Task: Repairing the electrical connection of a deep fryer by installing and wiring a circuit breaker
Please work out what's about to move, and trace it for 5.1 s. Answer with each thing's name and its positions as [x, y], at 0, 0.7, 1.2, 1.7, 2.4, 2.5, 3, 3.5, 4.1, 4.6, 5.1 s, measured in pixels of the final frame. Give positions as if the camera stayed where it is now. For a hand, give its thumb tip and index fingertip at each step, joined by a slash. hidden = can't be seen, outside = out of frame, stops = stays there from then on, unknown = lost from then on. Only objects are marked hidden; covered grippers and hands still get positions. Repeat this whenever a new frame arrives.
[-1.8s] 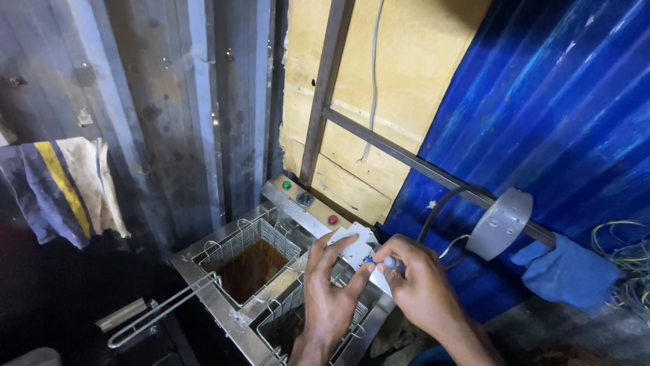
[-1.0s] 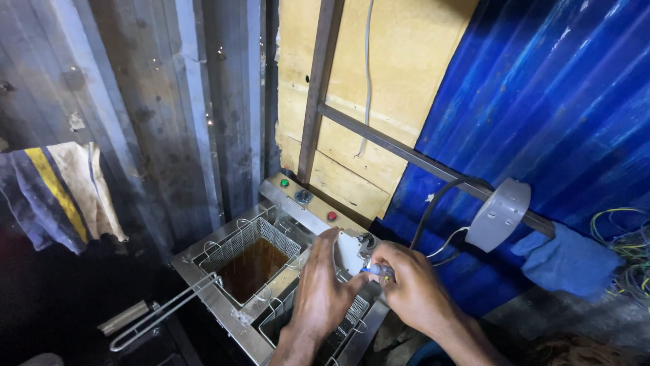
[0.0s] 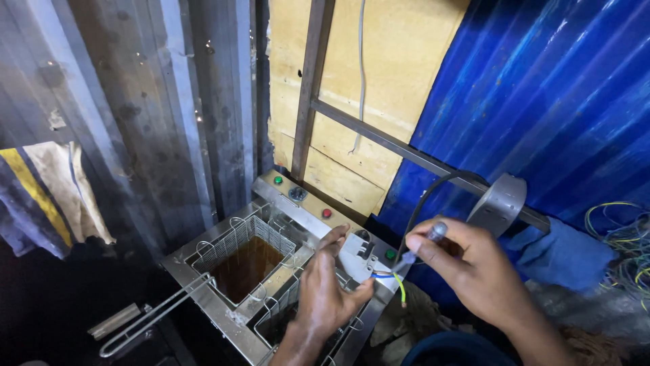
grey circuit breaker: [357, 257] [361, 261] [365, 266] [364, 266] [363, 263] [364, 264] [362, 265] [362, 265] [360, 271] [355, 264] [357, 265]
clear tester screwdriver: [418, 249] [402, 250] [395, 259] [392, 257] [388, 257] [389, 258] [389, 261] [391, 269] [393, 270] [399, 252] [395, 250]
black power cable: [418, 206] [424, 200] [429, 195] [431, 195] [439, 194] [440, 191] [437, 198] [438, 198] [432, 202] [435, 201] [436, 196]
left hand: [370, 278]/[343, 243] [374, 282]/[346, 245] [376, 286]/[350, 248] [375, 287]/[352, 252] [372, 288]/[347, 252] [373, 290]/[349, 254] [370, 291]/[347, 253] [368, 291]/[347, 256] [364, 293]/[345, 261] [365, 288]/[343, 248] [366, 291]/[344, 251]
right hand: [410, 244]/[406, 245] [402, 250]/[402, 247] [392, 253]/[399, 242] [392, 267]/[395, 253] [383, 270]/[402, 258] [378, 268]/[405, 255] [386, 272]/[405, 270] [396, 278]/[398, 268] [387, 274]/[395, 273] [403, 257]/[408, 261] [406, 258]/[398, 247]

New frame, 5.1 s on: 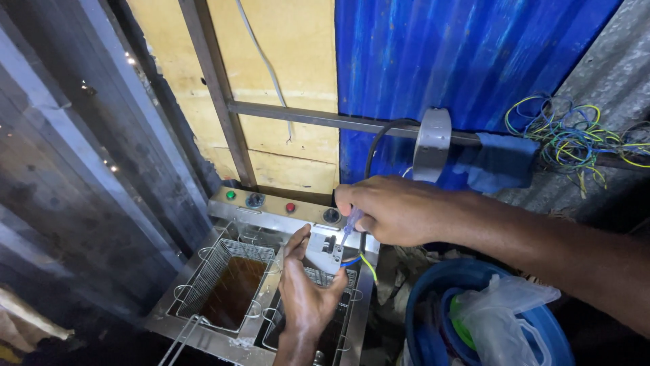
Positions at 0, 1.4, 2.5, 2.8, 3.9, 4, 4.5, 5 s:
clear tester screwdriver: [350, 224] [342, 234] [345, 231] [343, 241] [344, 232] [344, 233] [347, 233] [348, 239]
right hand: [363, 227]/[352, 220] [353, 221]/[340, 231] [350, 236]/[348, 228] [338, 234]/[361, 230] [343, 242]/[357, 230] [340, 236]/[360, 228] [353, 239]/[355, 234] [345, 230]/[375, 243]

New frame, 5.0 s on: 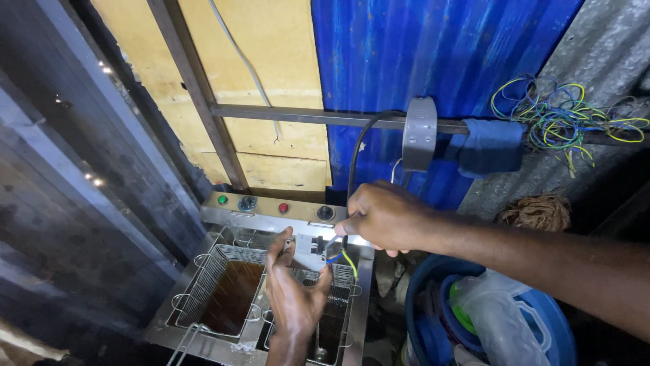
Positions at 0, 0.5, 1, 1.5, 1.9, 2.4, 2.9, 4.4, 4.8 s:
grey circuit breaker: [311, 251] [314, 249] [314, 251] [319, 252] [320, 254] [316, 248] [301, 253] [313, 236] [307, 232]
clear tester screwdriver: [337, 237] [338, 227] [346, 232] [346, 235] [347, 229] [346, 232] [335, 232] [350, 232] [345, 233]
black power cable: [353, 161] [355, 158] [355, 160] [357, 160] [357, 159] [355, 160] [356, 158] [348, 174] [349, 172]
left hand: [323, 265]/[291, 248] [324, 262]/[294, 249] [324, 264]/[297, 249] [329, 267]/[301, 249] [328, 265]/[302, 248] [333, 267]/[291, 229] [321, 270]/[290, 236] [303, 219]/[309, 217] [278, 215]/[298, 209]
right hand: [333, 228]/[364, 239] [339, 237]/[351, 229] [339, 239]/[355, 229] [350, 242]/[354, 236] [343, 232]/[355, 225] [354, 241]/[347, 234] [345, 236]/[348, 234] [350, 229]/[358, 241] [345, 240]/[342, 235]

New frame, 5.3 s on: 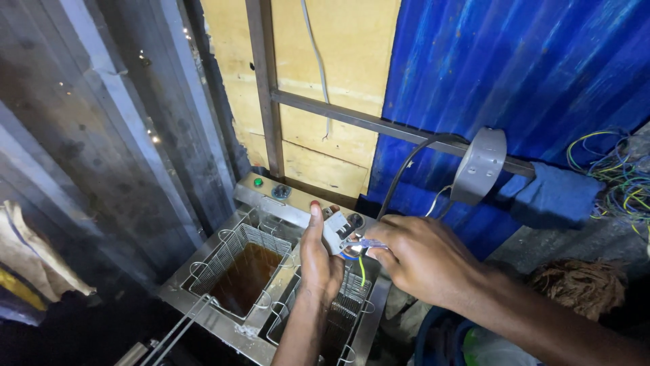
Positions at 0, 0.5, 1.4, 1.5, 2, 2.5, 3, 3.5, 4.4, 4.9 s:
grey circuit breaker: [338, 233] [340, 232] [350, 239] [346, 238] [340, 233] [339, 233] [337, 235] [342, 239] [344, 250] [382, 273]
clear tester screwdriver: [370, 244] [364, 246] [378, 248] [377, 249] [378, 238] [373, 239] [367, 238] [376, 238] [452, 231] [446, 254]
black power cable: [396, 180] [397, 179] [398, 182] [396, 181] [400, 178] [401, 177] [403, 175] [404, 175] [410, 188] [430, 192]
left hand: [315, 207]/[338, 209] [316, 207]/[341, 208] [331, 210]/[342, 220] [325, 211]/[339, 216] [316, 207]/[338, 212] [315, 208]/[334, 214] [315, 209]/[335, 214] [320, 212]/[337, 217] [356, 250]/[343, 233] [412, 286]/[382, 260]
right hand: [374, 251]/[368, 244] [377, 255]/[369, 246] [373, 252]/[373, 254] [375, 254]/[375, 256] [381, 247]/[386, 243] [378, 246]/[375, 241] [392, 260]/[367, 227] [376, 246]/[366, 247] [455, 234]/[450, 230] [454, 259]/[439, 252]

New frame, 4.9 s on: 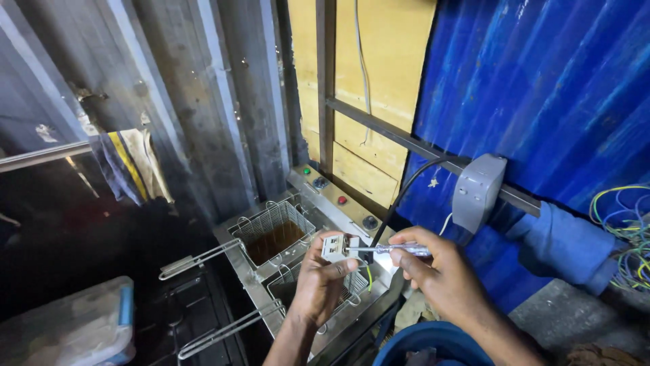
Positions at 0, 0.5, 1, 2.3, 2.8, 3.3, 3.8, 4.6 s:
grey circuit breaker: [338, 248] [337, 244] [314, 220] [367, 168] [368, 161] [365, 156] [364, 152] [359, 147]
clear tester screwdriver: [392, 249] [383, 249] [400, 195] [385, 104] [382, 106] [381, 105] [379, 105] [377, 108]
black power cable: [400, 196] [387, 194] [380, 199] [411, 183] [408, 179] [401, 176] [400, 177] [394, 170]
left hand: [357, 266]/[344, 240] [356, 262]/[343, 235] [329, 219]/[306, 217] [376, 179]/[368, 164] [375, 170]/[366, 154] [373, 164]/[363, 150] [372, 161]/[361, 148] [365, 153]/[358, 134]
right hand: [395, 253]/[389, 246] [392, 247]/[391, 260] [402, 183]/[406, 182] [378, 105]/[387, 108] [376, 108]/[384, 111] [375, 108]/[383, 111] [372, 106]/[380, 110] [371, 111]/[377, 109]

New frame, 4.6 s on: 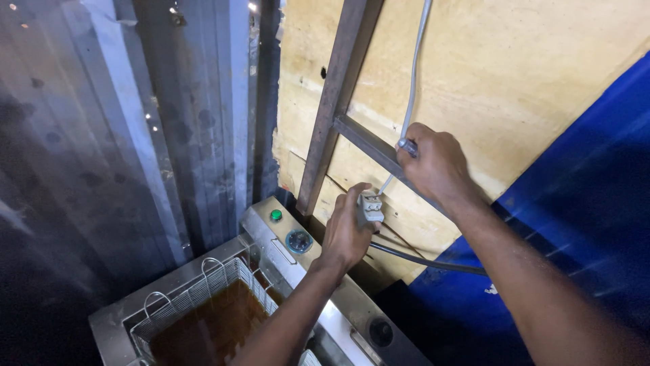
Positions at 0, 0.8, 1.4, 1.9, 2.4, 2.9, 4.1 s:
clear tester screwdriver: [407, 146] [404, 145] [405, 140] [456, 151] [394, 222] [380, 214] [380, 209]
black power cable: [432, 263] [429, 263] [424, 266] [411, 263] [479, 270] stops
left hand: [380, 221]/[369, 184] [374, 222]/[374, 193] [371, 219]/[369, 193] stops
right hand: [398, 150]/[406, 146] [397, 149]/[405, 151] [394, 134]/[410, 142] [442, 133]/[445, 149] [396, 226]/[404, 217] [383, 218]/[392, 213] [388, 215]/[394, 207]

